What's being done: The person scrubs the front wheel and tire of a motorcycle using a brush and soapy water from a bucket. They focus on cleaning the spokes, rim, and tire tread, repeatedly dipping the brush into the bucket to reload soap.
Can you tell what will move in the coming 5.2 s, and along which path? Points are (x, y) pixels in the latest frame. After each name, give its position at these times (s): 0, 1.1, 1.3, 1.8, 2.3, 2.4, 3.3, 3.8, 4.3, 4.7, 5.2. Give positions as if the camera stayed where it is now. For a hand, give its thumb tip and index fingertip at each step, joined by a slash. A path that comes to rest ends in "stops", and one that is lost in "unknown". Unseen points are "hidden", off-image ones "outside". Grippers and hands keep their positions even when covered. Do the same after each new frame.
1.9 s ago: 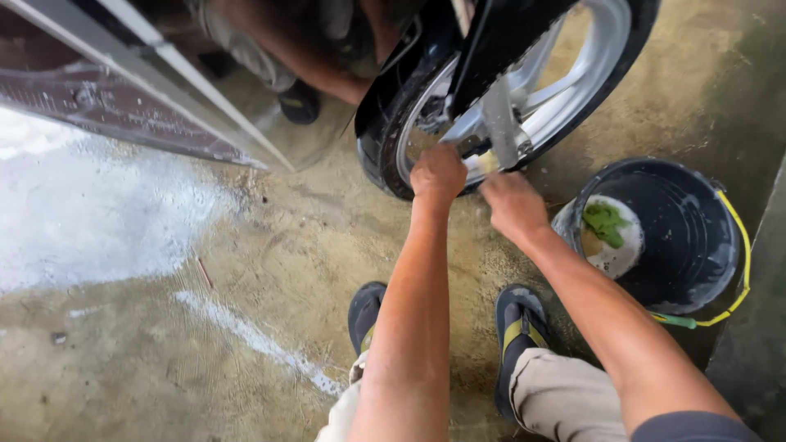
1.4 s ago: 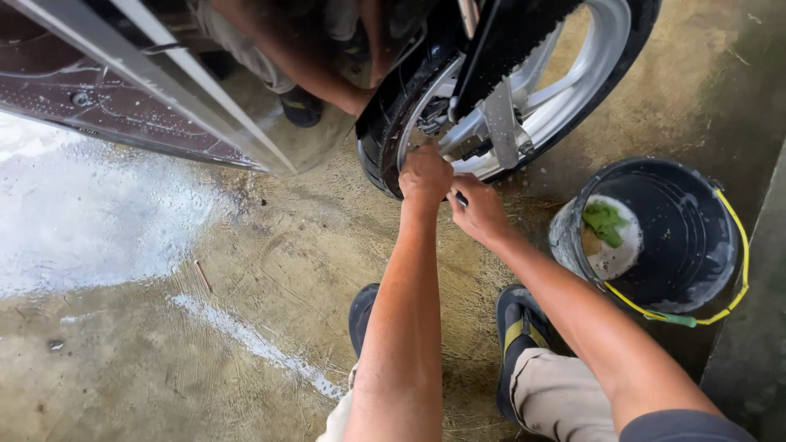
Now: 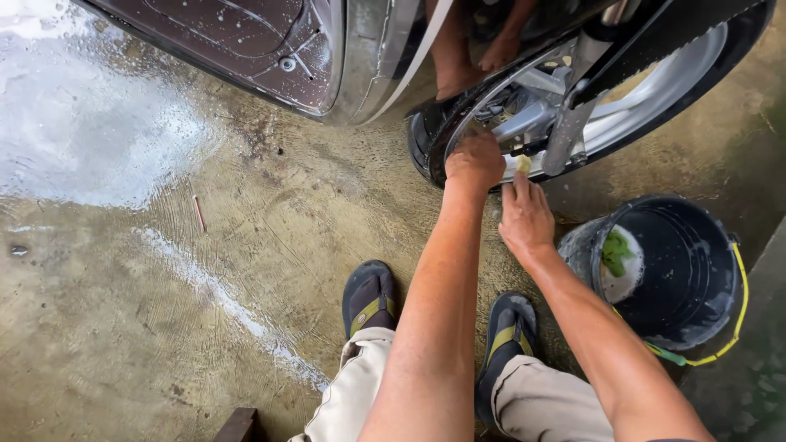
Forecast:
small brush with black handle and pale bristles: (521, 174) (595, 144) (550, 155) (537, 153) (528, 148) (532, 154) (535, 168) (586, 137) (596, 132) (599, 120) (596, 101)
left hand: (493, 150)/(480, 145) (471, 156)/(473, 145) (501, 162)/(501, 157) (466, 182)/(460, 172) (471, 186)/(463, 173) (472, 184)/(467, 170) (471, 182)/(464, 169) (481, 190)/(471, 175) (466, 170)/(458, 161) (499, 157)/(500, 144) (539, 144)/(515, 135)
right hand: (512, 211)/(508, 186) (595, 151)/(590, 145) (553, 162)/(546, 155) (538, 147)/(532, 152) (517, 148)/(515, 163) (528, 161)/(528, 169) (538, 188)/(531, 185) (579, 156)/(575, 147) (590, 131)/(586, 129) (594, 103)/(578, 125) (591, 109)/(588, 112)

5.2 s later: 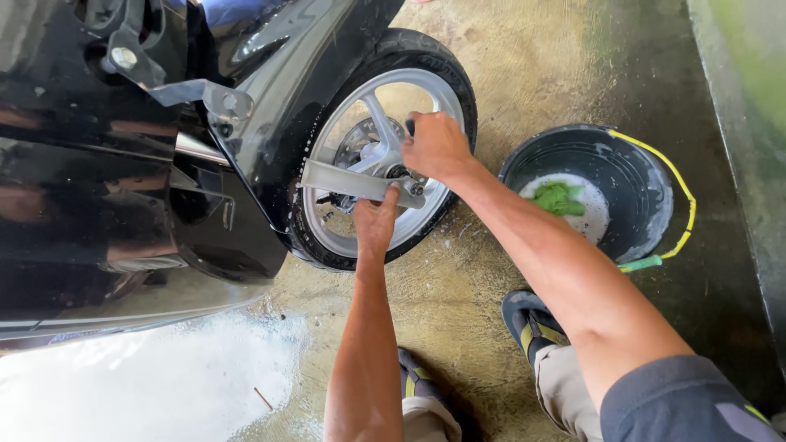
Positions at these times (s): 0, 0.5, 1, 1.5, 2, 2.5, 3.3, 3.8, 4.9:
small brush with black handle and pale bristles: (409, 133) (400, 135) (426, 143) (418, 146) (402, 149) (400, 145) (422, 134) (452, 148) (449, 146)
left hand: (396, 188)/(386, 188) (393, 188)/(381, 181) (378, 176)/(365, 171) (378, 181)/(367, 175) (382, 184)/(368, 170) (384, 185)/(372, 173) (379, 185)/(367, 171) (378, 188)/(367, 170) (388, 188)/(375, 172)
right hand: (408, 141)/(412, 141) (394, 140)/(393, 145) (420, 138)/(424, 158) (413, 143)/(413, 148) (405, 155)/(401, 158) (397, 153)/(392, 146) (415, 140)/(415, 146) (450, 146)/(448, 141) (452, 141)/(441, 136)

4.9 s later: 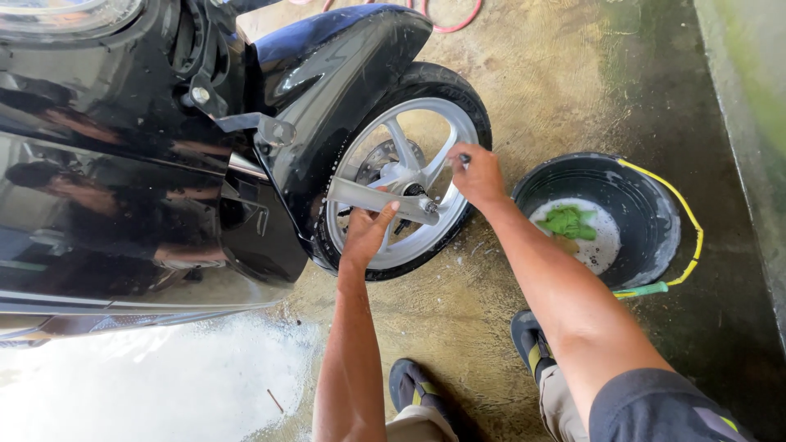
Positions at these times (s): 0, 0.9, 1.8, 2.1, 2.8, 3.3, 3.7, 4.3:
small brush with black handle and pale bristles: (454, 167) (460, 145) (448, 145) (416, 151) (415, 187) (415, 229) (400, 225) (428, 218)
left hand: (395, 206)/(384, 190) (396, 202)/(385, 186) (414, 218)/(411, 209) (417, 201)/(417, 194) (403, 202)/(405, 193) (395, 200)/(399, 193) (396, 191)/(403, 191) (397, 198)/(402, 193)
right hand: (457, 162)/(447, 157) (461, 146)/(453, 143) (449, 137)/(447, 133) (408, 153)/(402, 153) (414, 188)/(410, 188) (425, 233)/(413, 234) (394, 233)/(394, 223) (445, 248)/(435, 239)

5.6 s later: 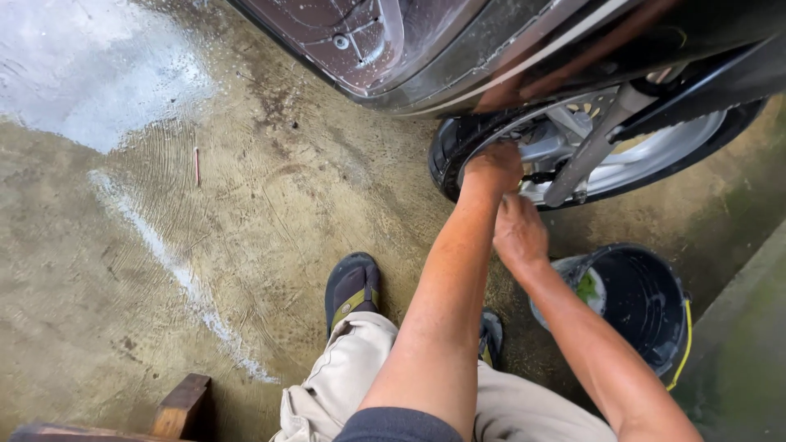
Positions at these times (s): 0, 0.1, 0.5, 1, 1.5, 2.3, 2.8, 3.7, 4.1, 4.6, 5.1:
small brush with black handle and pale bristles: (516, 194) (522, 195) (493, 225) (542, 209) (573, 195) (525, 207) (503, 217) (517, 213) (493, 210) (532, 181) (544, 170)
left hand: (511, 164)/(506, 160) (512, 164)/(504, 160) (510, 168)/(498, 156) (503, 170)/(492, 153) (507, 170)/(508, 169) (501, 185)/(491, 178) (503, 187)/(497, 177) (501, 169)/(493, 176) (499, 153)/(479, 155) (505, 140)/(497, 155) (505, 97)/(452, 135)
right hand: (506, 220)/(500, 205) (504, 237)/(508, 207) (479, 224)/(475, 211) (545, 207)/(545, 204) (597, 182)/(576, 181) (520, 214)/(515, 213) (495, 216)/(492, 209) (514, 223)/(508, 217) (485, 206)/(483, 198) (531, 181)/(528, 167) (540, 163)/(541, 153)

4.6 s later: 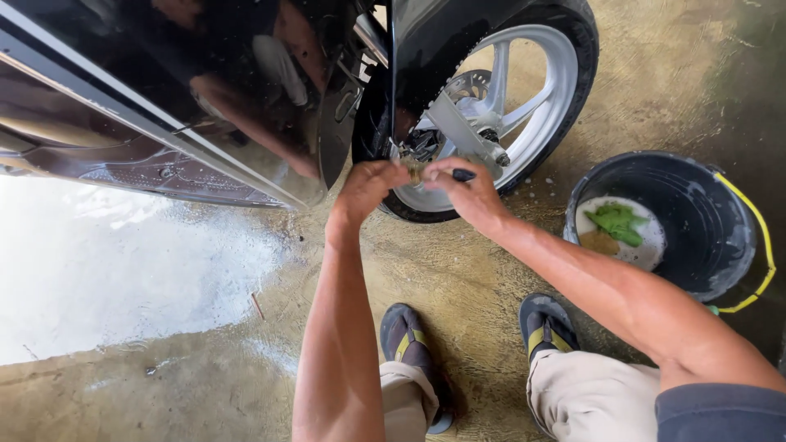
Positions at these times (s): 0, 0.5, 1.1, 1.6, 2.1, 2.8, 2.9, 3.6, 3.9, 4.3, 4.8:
small brush with black handle and pale bristles: (438, 173) (438, 160) (445, 189) (439, 176) (434, 167) (426, 142) (426, 147) (419, 148) (423, 138) (422, 136) (436, 139)
left hand: (397, 161)/(410, 169) (366, 139)/(372, 179) (359, 139)/(373, 175) (364, 140)/(368, 176) (362, 138)/(368, 173) (398, 129)/(355, 107) (400, 129)/(355, 105) (382, 116)/(362, 101) (374, 110)/(357, 92) stops
right hand: (437, 174)/(427, 166) (430, 158)/(424, 151) (437, 196)/(432, 189) (439, 188)/(437, 184) (467, 183)/(466, 193) (445, 171)/(426, 159) (443, 173)/(424, 162) (438, 157)/(417, 155) (428, 146)/(417, 137) (427, 143)/(409, 133) (434, 137)/(427, 134)

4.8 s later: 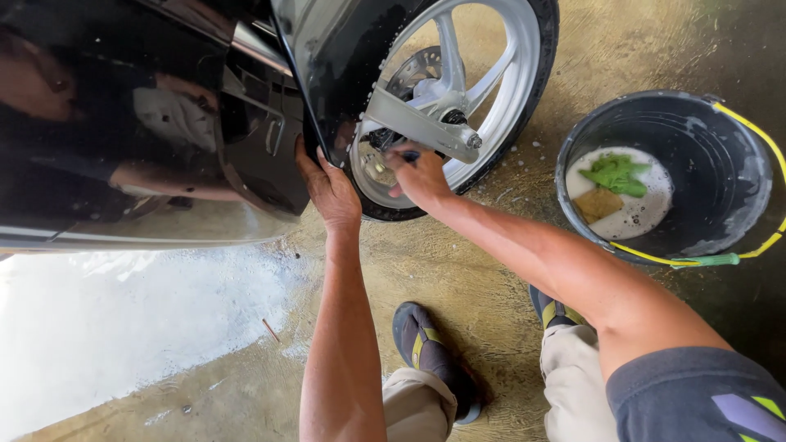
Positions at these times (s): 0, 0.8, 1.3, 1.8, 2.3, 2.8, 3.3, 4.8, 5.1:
small brush with black handle and pale bristles: (393, 160) (391, 153) (395, 159) (393, 172) (404, 166) (400, 170) (394, 174) (389, 190) (385, 186)
left hand: (319, 151)/(301, 135) (333, 151)/(311, 139) (331, 153)/(309, 141) (329, 154)/(309, 143) (326, 152)/(305, 143) (327, 154)/(301, 142) (327, 154)/(299, 144) (330, 158)/(311, 153) (328, 158)/(308, 151)
right hand: (389, 159)/(384, 156) (403, 176)/(395, 164) (410, 181)/(396, 158) (415, 194)/(395, 176) (422, 190)/(402, 181) (423, 193)/(398, 185) (403, 191)/(394, 184) (415, 196)/(396, 202) (410, 200)/(393, 204)

